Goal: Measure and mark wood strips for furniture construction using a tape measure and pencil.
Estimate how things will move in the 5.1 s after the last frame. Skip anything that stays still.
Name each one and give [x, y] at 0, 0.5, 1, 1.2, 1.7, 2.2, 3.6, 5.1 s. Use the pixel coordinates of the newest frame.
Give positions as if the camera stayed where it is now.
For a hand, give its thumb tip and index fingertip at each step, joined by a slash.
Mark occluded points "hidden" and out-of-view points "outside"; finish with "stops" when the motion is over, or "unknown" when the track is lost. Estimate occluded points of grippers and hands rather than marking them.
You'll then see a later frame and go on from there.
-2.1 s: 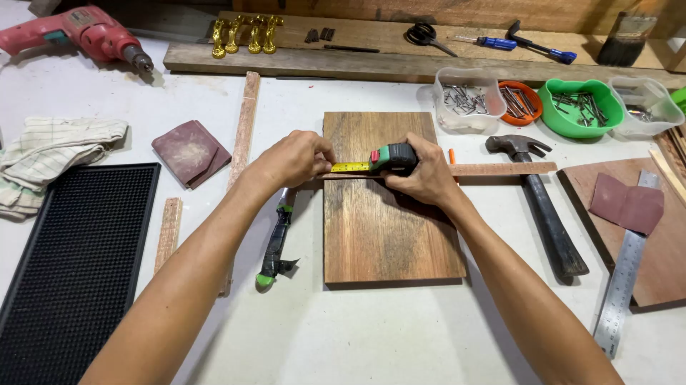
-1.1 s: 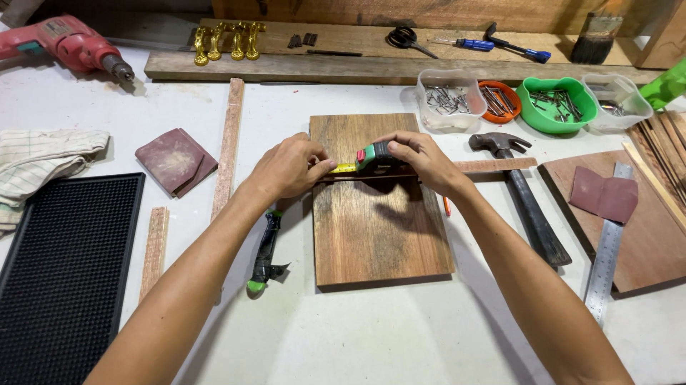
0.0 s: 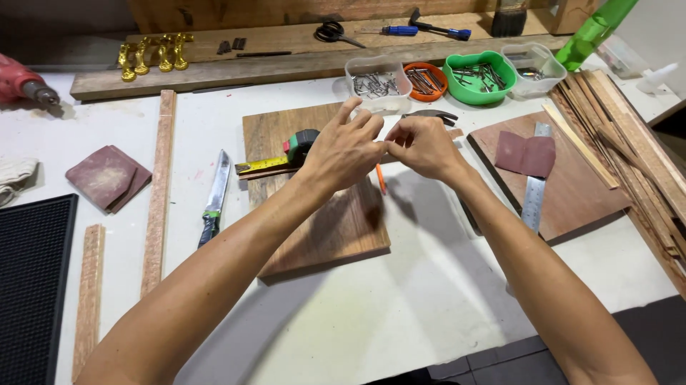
orange pencil: [381, 178] [384, 178] [399, 170] [416, 168] [369, 131] [228, 120] [230, 165] [223, 147]
left hand: [376, 148]/[371, 150] [375, 146]/[371, 151] [379, 146]/[373, 153] [391, 152]/[384, 155] [368, 152]/[352, 152] [255, 128]/[262, 131] [255, 161]/[239, 165] [251, 147]/[245, 152]
right hand: [389, 145]/[391, 141] [385, 170]/[390, 163] [413, 187]/[419, 183] [435, 185]/[441, 179] [390, 153]/[400, 147] [256, 141]/[269, 135] [289, 158]/[292, 137] [289, 160]/[290, 138]

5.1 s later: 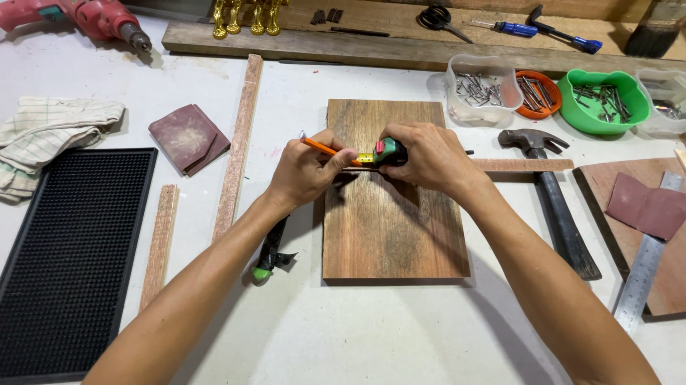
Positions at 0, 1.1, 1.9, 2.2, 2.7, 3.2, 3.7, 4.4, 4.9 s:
black and green tape measure: [391, 152] [394, 157] [394, 157] [418, 156] [500, 172] [485, 183] [466, 192] [521, 201] [515, 215]
orange pencil: [330, 152] [364, 199] stops
left hand: [356, 154]/[344, 156] [358, 172]/[344, 170] [335, 158]/[322, 159] [352, 145]/[344, 142] [471, 172]/[474, 179] [493, 159]/[501, 179] [498, 179]/[473, 202] [554, 224]/[526, 200] [536, 246]/[525, 205]
right hand: [385, 171]/[391, 147] [388, 173]/[393, 152] [386, 176]/[391, 149] [410, 179]/[410, 146] [492, 193]/[503, 164] [489, 219]/[498, 156] [547, 166]/[571, 162] [558, 214]/[554, 211] [549, 223]/[543, 207]

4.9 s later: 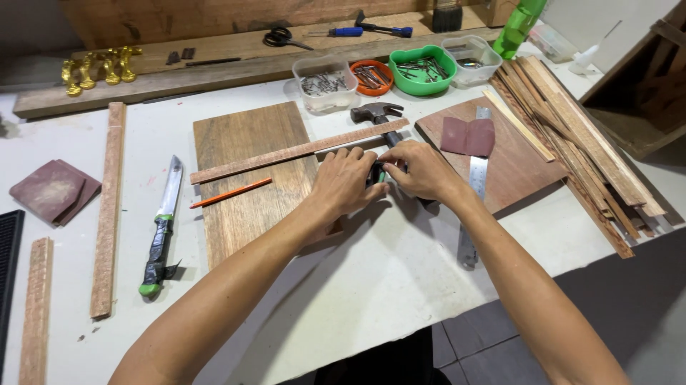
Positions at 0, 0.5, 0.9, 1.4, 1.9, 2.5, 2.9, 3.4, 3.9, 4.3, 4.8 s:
orange pencil: [232, 192] [232, 192] [230, 191] [246, 154] [257, 131] [251, 134] [251, 130] [253, 123] [258, 171] [262, 186] [263, 187]
long thin wood strip: [301, 150] [301, 150] [301, 150] [306, 150] [319, 152] [308, 146] [305, 145] [308, 145] [311, 147] [310, 148] [295, 153]
left hand: [386, 190]/[371, 161] [272, 179]/[265, 169] [213, 201]/[213, 199] [224, 176]/[223, 176] [219, 179]/[227, 176] [223, 175]/[226, 167] [223, 174]/[227, 165] [224, 174]/[221, 164] [220, 177]/[221, 167] [223, 179]/[223, 169] [251, 164]/[247, 141]
right hand: [387, 168]/[381, 158] [284, 175]/[285, 168] [255, 185]/[256, 179] [230, 171]/[227, 165] [238, 140]/[254, 143] [233, 139]/[250, 145] [233, 132]/[248, 138] [235, 119]/[235, 129] [276, 166]/[271, 157] [285, 182]/[280, 173] [306, 158]/[301, 141]

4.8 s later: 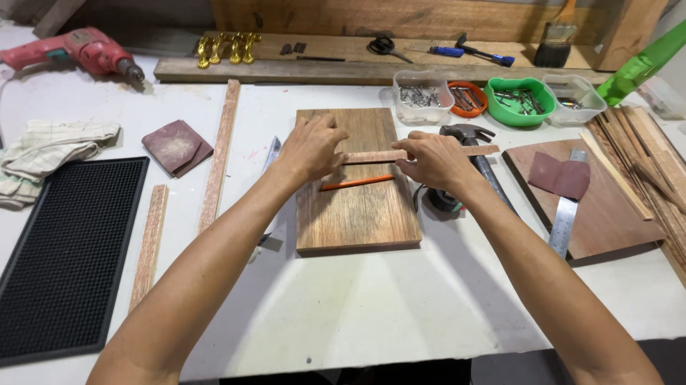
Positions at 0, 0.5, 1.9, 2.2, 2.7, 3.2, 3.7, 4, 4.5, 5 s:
orange pencil: [359, 183] [359, 183] [359, 183] [359, 183] [359, 183] [359, 182] [376, 182] [387, 181] [365, 180] [365, 180]
long thin wood strip: [388, 156] [404, 159] [283, 167] [285, 163] [305, 158] [258, 162] stops
left hand: [345, 159]/[345, 138] [397, 160]/[391, 155] [261, 168]/[263, 166] [263, 161]/[263, 161] [293, 172]/[290, 168] [346, 191]/[340, 186] [364, 185]/[358, 184] [376, 183]/[372, 181] [468, 184]/[467, 169] [560, 203]/[556, 188]
right hand: [399, 163]/[397, 146] [425, 154]/[422, 149] [297, 166]/[292, 164] [305, 162]/[295, 163] [330, 171]/[329, 165] [369, 183]/[367, 178] [391, 185]/[388, 180] [402, 185]/[400, 180] [507, 193]/[505, 170] [588, 225]/[592, 200]

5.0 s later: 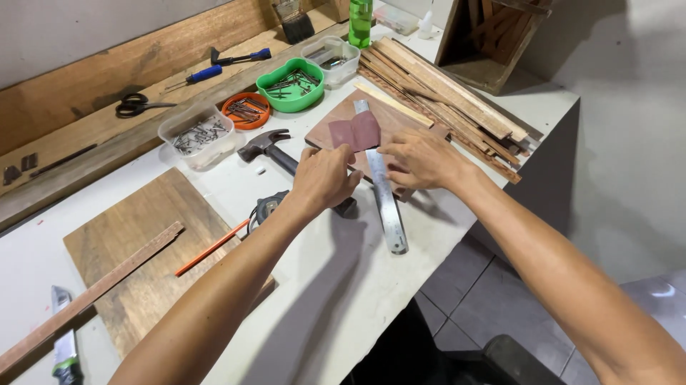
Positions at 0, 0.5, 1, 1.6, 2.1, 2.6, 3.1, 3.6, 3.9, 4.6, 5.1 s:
steel ruler: [379, 176] [383, 169] [390, 161] [374, 166] [320, 177] [224, 225] [172, 239] [154, 227] [159, 222] [101, 268] [3, 332]
creased maroon sandpaper piece: [355, 133] [355, 133] [357, 119] [357, 119] hidden hidden hidden hidden hidden hidden hidden
left hand: [358, 175]/[348, 163] [387, 176]/[371, 165] [394, 161]/[376, 135] [376, 177]/[374, 162] [309, 187]/[319, 182] [220, 234]/[218, 235] [190, 248]/[174, 241] [173, 232]/[153, 225] [178, 227]/[163, 219] [123, 276]/[96, 273] [114, 264]/[100, 264]
right hand: [390, 176]/[382, 154] [395, 186]/[383, 149] [404, 173]/[391, 131] [381, 167]/[376, 124] [350, 175]/[342, 141] [264, 208]/[246, 184] [231, 202]/[206, 179] [220, 188]/[189, 166] [219, 191]/[191, 163] [187, 226]/[170, 201] [135, 267]/[117, 243]

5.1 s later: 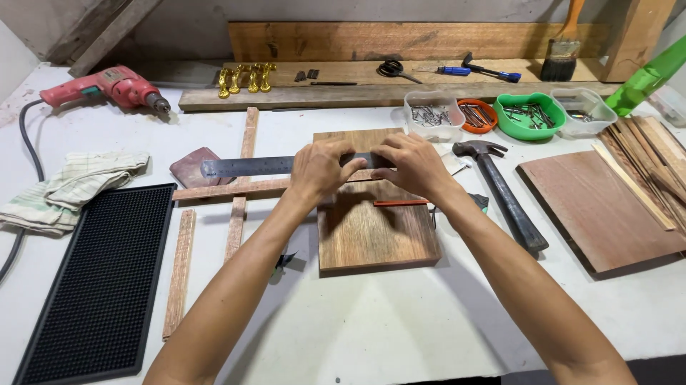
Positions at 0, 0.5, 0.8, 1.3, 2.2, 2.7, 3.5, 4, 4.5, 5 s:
orange pencil: [402, 202] [402, 202] [402, 202] [402, 202] [402, 202] [399, 173] [394, 157] [398, 156] [400, 148] [413, 154]
left hand: [365, 165]/[353, 160] [354, 174]/[347, 171] [356, 173]/[348, 171] [355, 171]/[347, 171] [358, 172]/[342, 166] [358, 171]/[344, 165] [360, 168]/[345, 162] [361, 168]/[346, 161] [362, 172]/[349, 167] [343, 156]/[339, 159]
right hand: [373, 176]/[375, 153] [399, 165]/[391, 157] [396, 167]/[391, 159] [399, 169]/[385, 153] [398, 177]/[401, 173] [396, 173]/[402, 174] [371, 160]/[378, 162] [375, 160]/[382, 163] [382, 148]/[387, 153] [400, 143]/[396, 149]

